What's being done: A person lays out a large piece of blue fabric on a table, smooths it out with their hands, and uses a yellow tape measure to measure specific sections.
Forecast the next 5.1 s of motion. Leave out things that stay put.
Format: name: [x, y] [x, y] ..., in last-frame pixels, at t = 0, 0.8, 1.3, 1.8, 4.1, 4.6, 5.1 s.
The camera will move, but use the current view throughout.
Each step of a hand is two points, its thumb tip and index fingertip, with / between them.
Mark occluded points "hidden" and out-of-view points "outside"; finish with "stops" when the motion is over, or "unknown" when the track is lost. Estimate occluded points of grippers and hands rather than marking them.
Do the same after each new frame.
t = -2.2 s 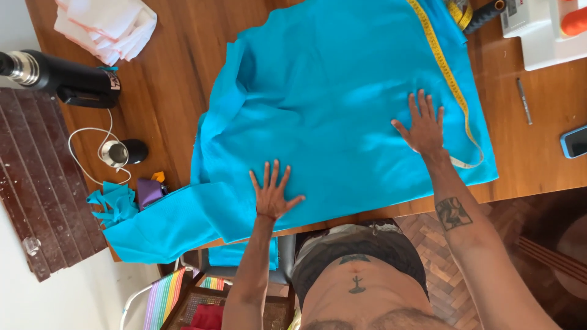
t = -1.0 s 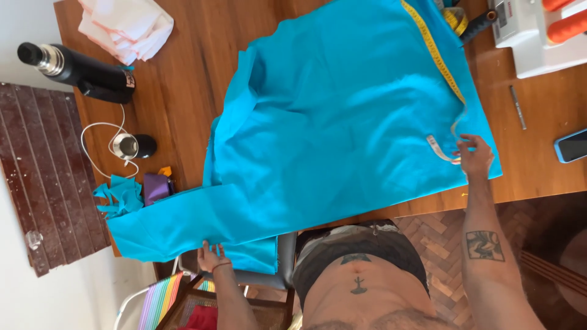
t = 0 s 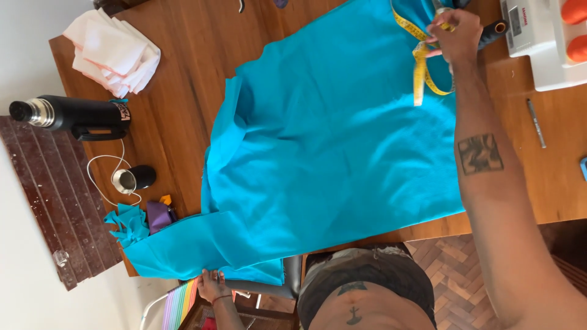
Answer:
large blue fabric: [335, 147] [333, 147] [338, 150] [339, 143] [334, 172] [329, 170] [308, 190]
yellow tape measure: [426, 50] [416, 43] [451, 82] outside [517, 188] hidden hidden
left hand: [204, 269]/[203, 269] [205, 268]/[205, 268] [199, 264]/[203, 265] [188, 263]/[191, 262] [289, 291]/[287, 289] [302, 291]/[301, 286] [221, 324]/[219, 323]
right hand: [429, 25]/[433, 22] [408, 63]/[418, 25] [445, 93]/[461, 78] outside [345, 171]/[348, 165] [242, 250]/[234, 255] [240, 250]/[238, 249]

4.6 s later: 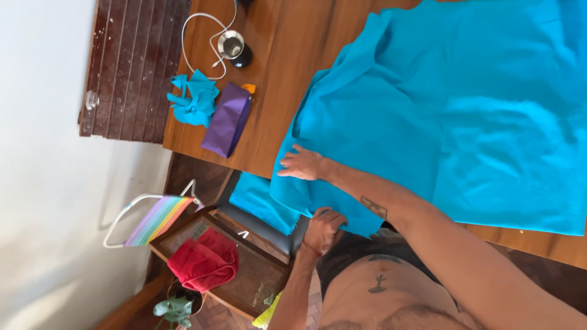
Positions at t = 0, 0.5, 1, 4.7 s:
large blue fabric: [436, 124] [432, 121] [435, 118] [450, 96]
left hand: [343, 227]/[345, 222] [249, 224]/[248, 221] [208, 188]/[221, 192] [80, 86]/[66, 88]
right hand: [290, 171]/[280, 172] [309, 160]/[308, 158] [381, 123]/[380, 122] outside

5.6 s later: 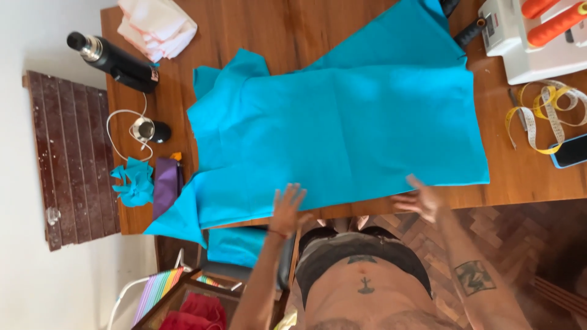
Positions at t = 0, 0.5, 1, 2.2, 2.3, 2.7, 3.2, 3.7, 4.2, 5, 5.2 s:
large blue fabric: [339, 133] [331, 115] [322, 115] [333, 131] [333, 130] [333, 131] [333, 131] [318, 130] [295, 127] [326, 134] [324, 132]
left hand: [312, 212]/[305, 187] [272, 157]/[275, 153] [272, 165]/[276, 159] [297, 180]/[267, 169] [290, 182]/[261, 167] [280, 183]/[266, 172] [225, 217]/[227, 222] [170, 239]/[178, 239] [127, 213]/[118, 212] [231, 184]/[219, 170] [221, 184]/[203, 173]
right hand: [409, 171]/[409, 180] [323, 180]/[314, 174] [294, 170]/[285, 157] [421, 170]/[440, 142] [429, 173]/[447, 141] [427, 170]/[440, 141] [338, 173]/[338, 152] [330, 177]/[333, 148] [328, 178]/[332, 147] [325, 178]/[333, 146] [326, 177]/[337, 146]

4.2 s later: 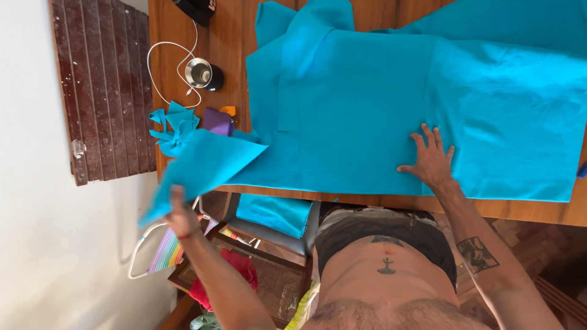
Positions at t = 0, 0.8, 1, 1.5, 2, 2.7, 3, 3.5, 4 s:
large blue fabric: [404, 115] [405, 118] [403, 116] [415, 115] [417, 116] [416, 112] [415, 113] [418, 112] [408, 110]
left hand: [185, 179]/[174, 176] [289, 158]/[278, 139] [275, 155]/[256, 139] [235, 146]/[230, 125] [219, 162]/[225, 165] [235, 160]/[226, 152] [212, 141]/[210, 134] [283, 158]/[269, 137] [312, 164]/[298, 138]
right hand: [399, 169]/[412, 136] [396, 169]/[414, 135] [397, 168]/[418, 136] [416, 167]/[441, 135] [415, 169]/[443, 132] [415, 169]/[443, 130] [415, 169]/[443, 130] [416, 165]/[441, 133] [449, 163]/[478, 145]

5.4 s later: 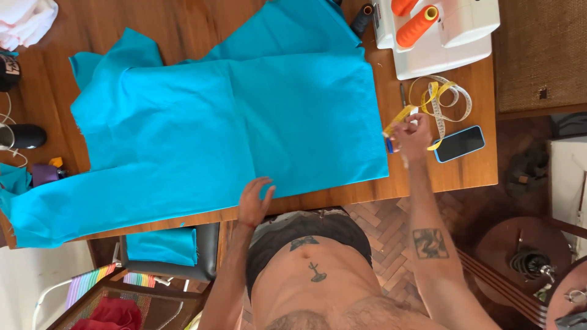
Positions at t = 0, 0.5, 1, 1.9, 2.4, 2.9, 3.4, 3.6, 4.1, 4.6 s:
yellow tape measure: [436, 105] [399, 120] [345, 147] [246, 179] [259, 180] [272, 179] [291, 176] [285, 178] [284, 176] [311, 174]
left hand: [275, 188]/[272, 180] [288, 168]/[290, 163] [226, 191]/[225, 190] [110, 212]/[106, 209] [103, 211]/[98, 210] [112, 208]/[108, 208] [140, 205]/[135, 203] [143, 204]/[140, 202] [140, 205]/[137, 204] [170, 199]/[167, 198]
right hand: [394, 124]/[404, 119] [294, 168]/[293, 161] [247, 195]/[253, 188] [300, 169]/[307, 168] [338, 164]/[349, 161] [358, 161]/[369, 158] [392, 154]/[400, 149] [358, 160]/[359, 151] [348, 163]/[353, 162] [384, 160]/[386, 157]

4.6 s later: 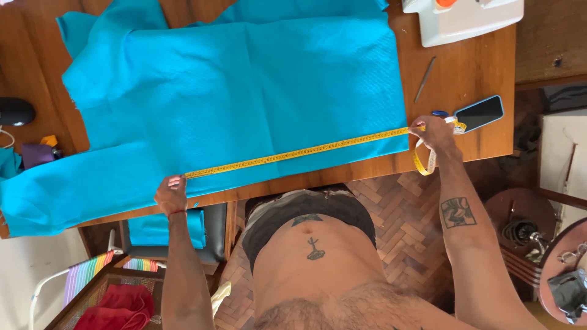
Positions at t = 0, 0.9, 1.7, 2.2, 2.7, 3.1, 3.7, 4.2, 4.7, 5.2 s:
large blue fabric: [243, 105] [243, 105] [243, 105] [243, 105] [256, 99] [256, 106] [256, 109] [247, 106] [246, 101] [258, 107]
left hand: [182, 175]/[179, 174] [183, 177]/[179, 176] [184, 176]/[179, 176] [179, 171]/[172, 169] [136, 138]/[118, 132] [127, 127]/[118, 130] [121, 128]/[115, 130] [113, 130]/[111, 132] [132, 141]/[114, 133] [112, 155]/[107, 153]
right hand: [407, 129]/[409, 127] [394, 137]/[407, 121] [394, 133]/[400, 125] [398, 96]/[400, 99] [400, 77]/[405, 81] [398, 67]/[407, 79] [401, 66]/[402, 66] [398, 62]/[401, 63] [390, 66]/[401, 61] [394, 65]/[405, 65]

